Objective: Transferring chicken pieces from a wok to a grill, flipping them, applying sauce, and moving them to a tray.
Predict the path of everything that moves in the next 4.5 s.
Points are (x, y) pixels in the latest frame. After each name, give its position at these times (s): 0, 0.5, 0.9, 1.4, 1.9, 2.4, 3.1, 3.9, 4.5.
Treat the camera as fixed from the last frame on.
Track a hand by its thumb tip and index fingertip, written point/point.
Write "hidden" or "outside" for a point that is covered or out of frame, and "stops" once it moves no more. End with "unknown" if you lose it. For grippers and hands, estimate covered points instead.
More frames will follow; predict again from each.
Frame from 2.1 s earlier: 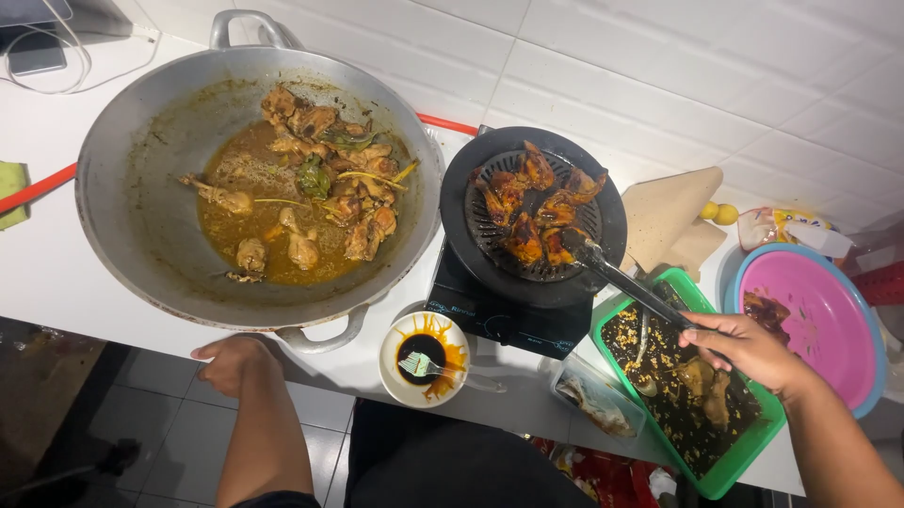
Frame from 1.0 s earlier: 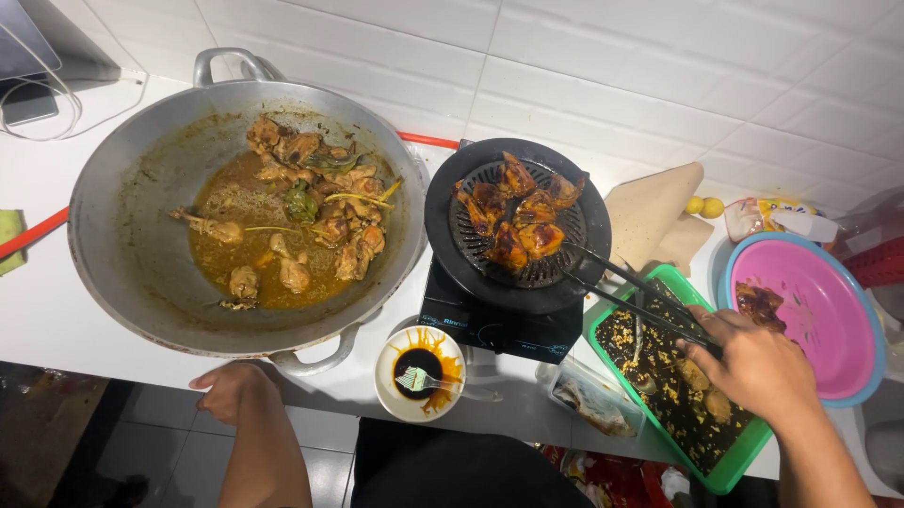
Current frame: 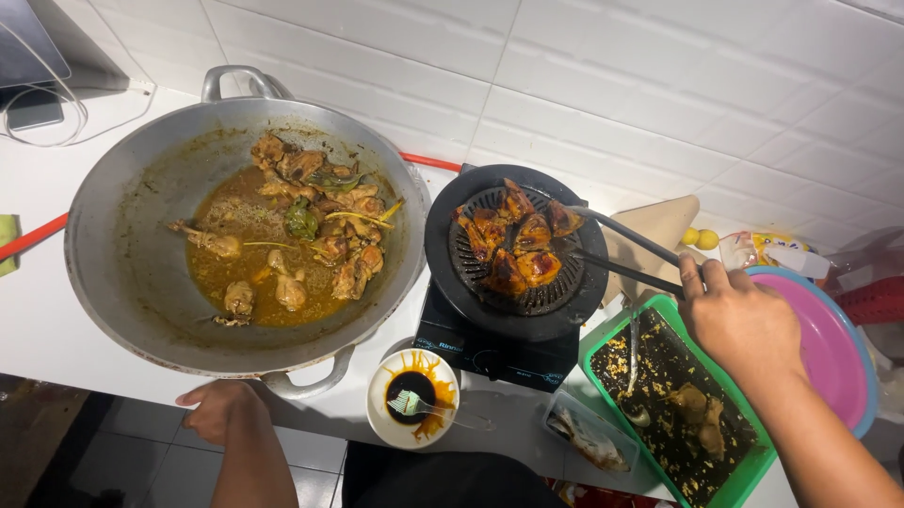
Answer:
black kitchen tongs: (640, 260) (667, 264) (651, 270) (635, 267) (651, 265) (603, 326) (594, 327) (620, 355) (564, 327)
glazed triangular chicken piece: (564, 219) (582, 224) (577, 220) (554, 221) stops
glazed narrow chicken piece: (503, 274) (503, 274) (503, 274) (503, 274) (503, 274) (503, 274) (516, 271) (526, 256) (514, 259)
right hand: (714, 293)/(692, 253) (699, 306)/(711, 284) (676, 307)/(694, 291) (666, 304)/(675, 276) (692, 308)/(701, 273) (659, 381)/(663, 321) (640, 389)/(652, 345) (657, 396)/(636, 418) (594, 394)/(611, 360)

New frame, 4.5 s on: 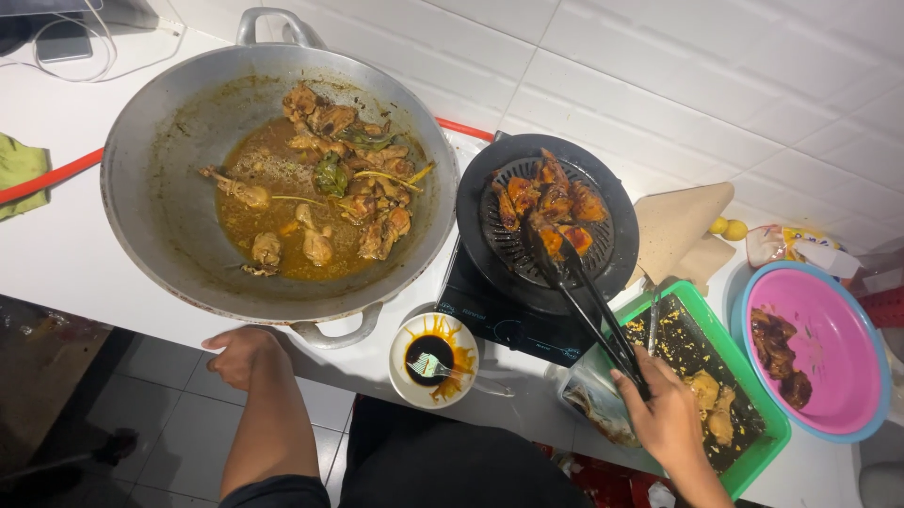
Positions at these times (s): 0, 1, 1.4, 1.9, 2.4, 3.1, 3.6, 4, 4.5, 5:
black kitchen tongs: (590, 310) (588, 324) (608, 280) (614, 193) (558, 233) (629, 180) (629, 153) (552, 202) (570, 207) (664, 182)
right hand: (617, 378)/(635, 347) (606, 388)/(634, 353) (645, 325)/(658, 300) (642, 247)/(689, 193) (628, 269)/(626, 273) (691, 191)/(681, 189) (688, 158)/(681, 148) (611, 220)/(617, 194) (638, 223)/(648, 208) (722, 212)/(725, 196)

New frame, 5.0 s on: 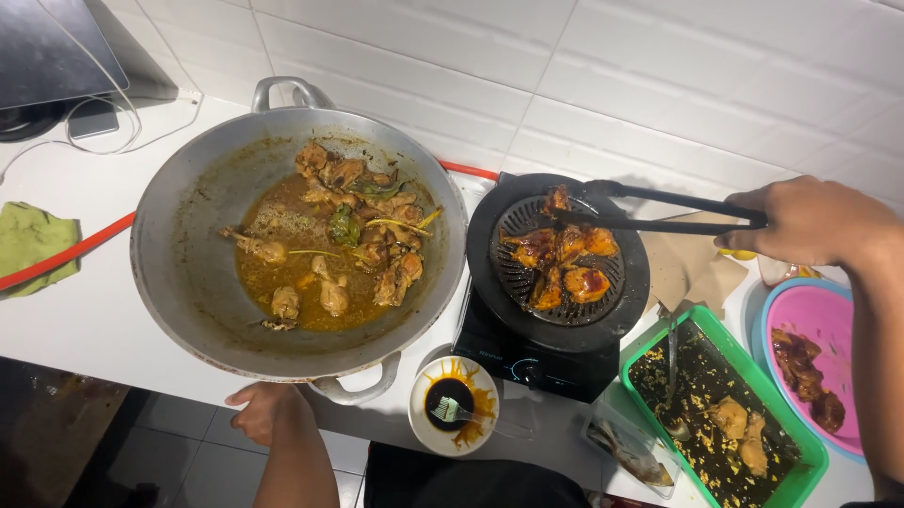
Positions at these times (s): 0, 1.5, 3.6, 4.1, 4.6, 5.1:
black kitchen tongs: (664, 210) (643, 194) hidden hidden (692, 305) (662, 305)
glazed tapered chicken piece: (558, 203) (575, 192) (838, 379) stops
left hand: (224, 403)/(252, 414) (230, 401)/(258, 413) outside outside outside/(534, 490) (221, 459)/(224, 464)
right hand: (723, 238)/(725, 220) (716, 198)/(726, 207) unknown

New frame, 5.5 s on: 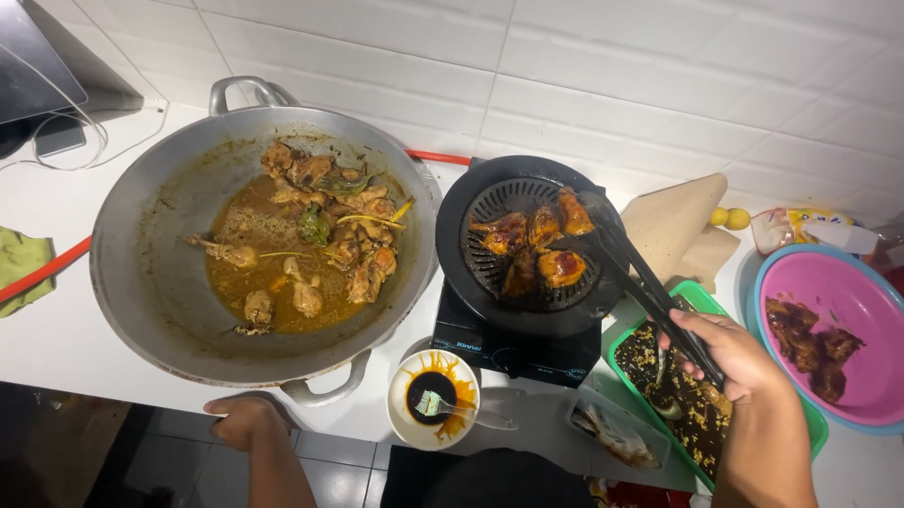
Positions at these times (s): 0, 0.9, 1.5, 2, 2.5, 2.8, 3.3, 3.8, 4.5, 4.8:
black kitchen tongs: (650, 294) (629, 259) (594, 300) (605, 293) (611, 295) (611, 299) (651, 302) (619, 292) (651, 338) (639, 318)
glazed plump chicken piece: (561, 268) (561, 268) (561, 268) (561, 268) (561, 268) (561, 268) (561, 268) (561, 268) (543, 257) (523, 236)
small glazed chicken piece: (544, 227) (544, 227) (544, 227) (534, 224) (530, 201) (512, 204) (504, 207) stops
right hand: (669, 310)/(661, 337) (656, 301)/(677, 276) (624, 359)/(660, 343) (629, 341)/(653, 326) (638, 320)/(633, 355) (639, 315)/(629, 338) (686, 332)/(661, 361) (648, 349)/(673, 326) (700, 403)/(716, 365) (679, 382)/(700, 348)

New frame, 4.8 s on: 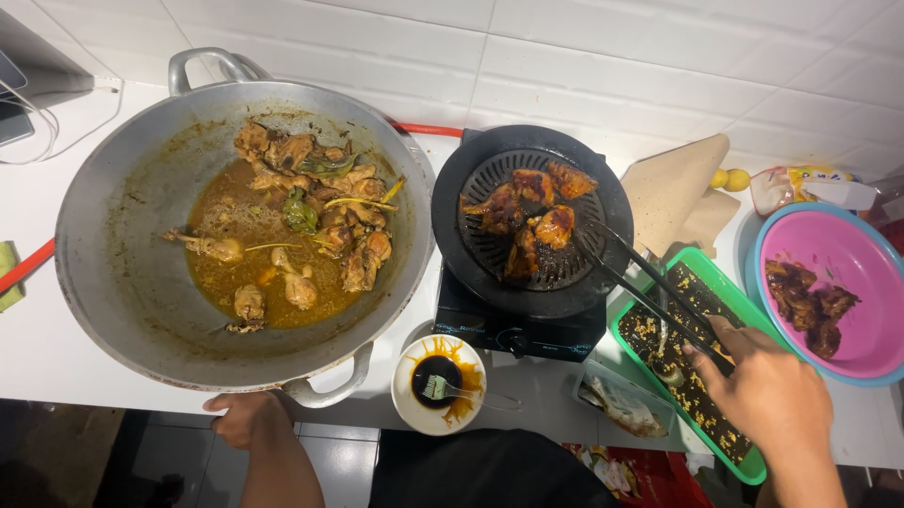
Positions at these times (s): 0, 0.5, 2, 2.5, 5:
black kitchen tongs: (654, 292) (635, 297) (601, 320) (649, 338) outside
glazed narrow chicken piece: (523, 255) (523, 255) (533, 249) (565, 233) (829, 293)
left hand: (204, 408)/(232, 415) (205, 407)/(231, 415) (207, 406)/(235, 412) (206, 406)/(234, 413) (224, 379)/(246, 390)
right hand: (698, 357)/(717, 321) (673, 360)/(700, 321) (632, 388)/(660, 350) (693, 381)/(670, 396) outside

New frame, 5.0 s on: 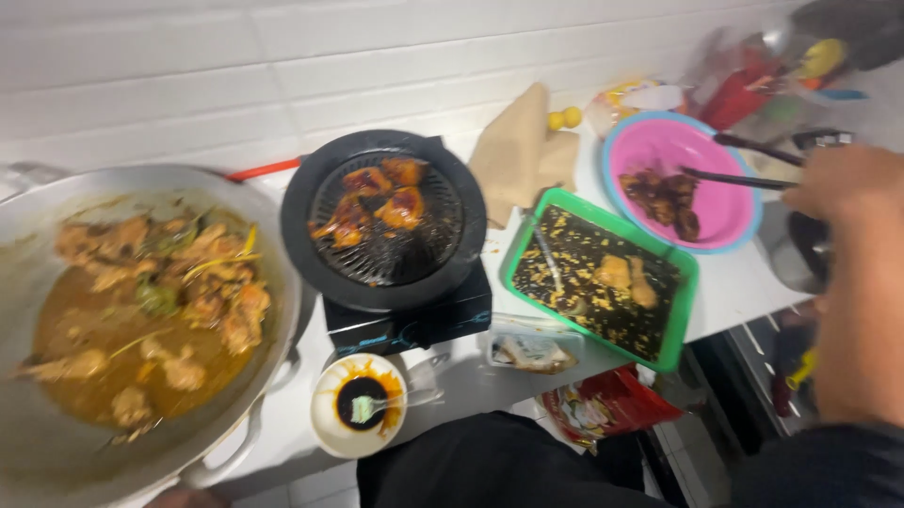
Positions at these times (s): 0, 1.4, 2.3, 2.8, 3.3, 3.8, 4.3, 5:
black kitchen tongs: (749, 162) (487, 216) (517, 253) (508, 262) (504, 297) (490, 272) (465, 271) (420, 254)
glazed plump chicken piece: (401, 209) (382, 215) (405, 212) (389, 213) (396, 213) (396, 213) (381, 223) (378, 213)
left hand: (148, 501)/(183, 500) outside outside outside outside outside stops
right hand: (786, 194)/(816, 183) (541, 241)/(537, 204) (563, 278)/(552, 260) (539, 276)/(543, 292) (550, 312)/(539, 337) (521, 326)/(544, 283) (506, 321)/(524, 280) (478, 287)/(467, 237)

